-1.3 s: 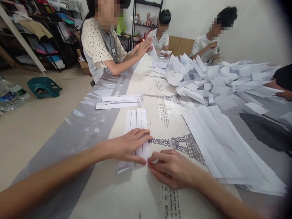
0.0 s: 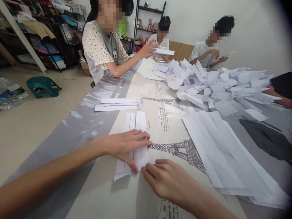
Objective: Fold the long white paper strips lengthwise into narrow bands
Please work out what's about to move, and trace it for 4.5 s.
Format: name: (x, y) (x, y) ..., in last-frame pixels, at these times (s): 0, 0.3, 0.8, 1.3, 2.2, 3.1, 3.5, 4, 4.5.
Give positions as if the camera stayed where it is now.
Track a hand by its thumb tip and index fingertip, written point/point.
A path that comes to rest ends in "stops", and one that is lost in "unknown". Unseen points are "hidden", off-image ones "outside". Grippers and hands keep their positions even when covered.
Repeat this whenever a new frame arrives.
folded white paper band: (141, 140) (143, 140) (154, 132) (115, 109) (118, 110) stops
folded white paper band: (126, 143) (126, 143) (126, 143) (126, 145) (132, 158) (133, 161) stops
long white paper strip: (206, 148) (206, 148) (206, 148) (206, 148) (206, 148) (209, 148) (207, 148) (188, 152) (159, 155)
left hand: (138, 172)/(152, 146) (139, 169)/(153, 143) (134, 125)/(141, 125) (105, 115)/(111, 108) (121, 116)/(125, 115) (124, 115)/(127, 111) (136, 122)/(137, 118) (150, 136)/(150, 127) (147, 128)/(141, 143)
right hand: (154, 170)/(152, 181) (152, 173)/(149, 178) (183, 144)/(180, 145) (138, 197)/(129, 175) (142, 208)/(142, 207) (198, 130)/(206, 123) (203, 133)/(206, 129) (188, 139)/(189, 139) (164, 142)/(160, 152)

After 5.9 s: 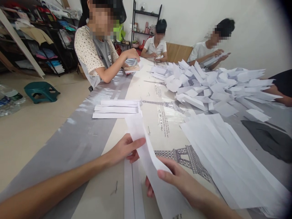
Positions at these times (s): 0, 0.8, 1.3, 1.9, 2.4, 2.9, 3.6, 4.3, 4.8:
long white paper strip: (153, 165) (149, 157) (150, 158) (143, 138) (146, 140) (145, 146) (149, 158) (151, 160) (152, 152)
left hand: (146, 139)/(141, 154) (142, 132)/(135, 148) (140, 130)/(135, 147) (130, 119)/(126, 132) (130, 122)/(126, 135) (131, 121)/(128, 134) (135, 121)/(136, 125) (132, 131)/(135, 126) (135, 143)/(143, 143)
right hand: (157, 167)/(145, 169) (153, 173)/(143, 163) (151, 178)/(148, 165) (160, 178)/(161, 143) (179, 162)/(167, 148) (165, 157)/(160, 150) (155, 163)/(155, 171) (158, 162)/(163, 175) (165, 153)/(160, 154)

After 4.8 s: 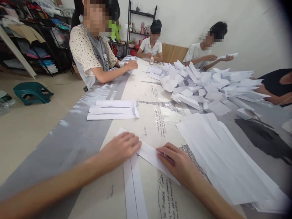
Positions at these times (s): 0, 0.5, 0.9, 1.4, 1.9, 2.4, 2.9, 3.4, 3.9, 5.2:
long white paper strip: (148, 153) (147, 152) (147, 152) (148, 148) (148, 152) (148, 146) (149, 150) (143, 160) (143, 162) (147, 161)
left hand: (131, 145)/(139, 144) (132, 152)/(143, 143) (133, 150)/(143, 144) (140, 152)/(140, 147) (131, 137)/(137, 138) (141, 152)/(142, 141) (138, 145)/(140, 132) (138, 146)/(142, 130) (133, 131)/(139, 126) (142, 150)/(137, 139)
right hand: (161, 153)/(156, 154) (157, 162)/(150, 154) (157, 163)/(149, 152) (161, 157)/(155, 157) (166, 150)/(163, 152) (152, 169)/(145, 153) (153, 167)/(145, 159) (142, 193)/(137, 178) outside (151, 165)/(147, 151)

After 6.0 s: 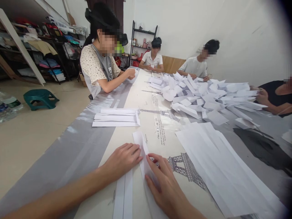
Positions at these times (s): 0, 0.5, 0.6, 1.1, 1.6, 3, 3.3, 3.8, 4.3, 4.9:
left hand: (141, 155)/(140, 155) (134, 152)/(137, 152) (133, 152)/(140, 149) (134, 151)/(142, 148) (138, 152)/(142, 143) (138, 151)/(141, 139) (138, 151)/(141, 139) (139, 154)/(141, 139) (139, 156)/(141, 144) (148, 183)/(142, 149)
right hand: (151, 174)/(144, 159) (144, 181)/(139, 160) (143, 183)/(138, 159) (145, 178)/(137, 159) (146, 180)/(136, 161) (148, 179)/(137, 162) (148, 180)/(137, 164) (147, 186)/(139, 162) (146, 189)/(142, 158) (154, 208)/(141, 212)

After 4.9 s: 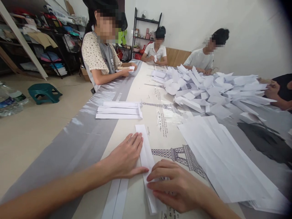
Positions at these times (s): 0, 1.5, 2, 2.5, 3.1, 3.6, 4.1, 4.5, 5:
long white paper strip: (147, 162) (148, 162) (148, 162) (148, 162) (147, 163) (148, 164) (151, 147) (152, 145) (163, 132)
left hand: (149, 170)/(144, 140) (150, 170)/(144, 140) (149, 170)/(144, 140) (150, 169)/(145, 140) (142, 148)/(143, 137) (143, 148)/(142, 131) (143, 148)/(137, 136) (140, 142)/(141, 147) (150, 142)/(148, 151)

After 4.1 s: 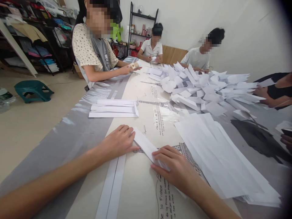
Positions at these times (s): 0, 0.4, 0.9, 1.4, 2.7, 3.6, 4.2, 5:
long white paper strip: (148, 147) (149, 144) (159, 131) (159, 168) (159, 168) (155, 171) (154, 170) (153, 165)
left hand: (139, 148)/(133, 136) (136, 142)/(137, 146) (146, 141)/(145, 150) (147, 156)/(147, 152) (146, 159)/(146, 142) (139, 149)/(145, 140) (140, 149)/(146, 139) (137, 142)/(143, 137)
right hand: (155, 163)/(154, 165) (165, 154)/(156, 149) (182, 135)/(186, 121) (156, 162)/(152, 149) (158, 160)/(149, 146) (151, 165)/(142, 147) (155, 166)/(141, 147) (150, 163)/(142, 152)

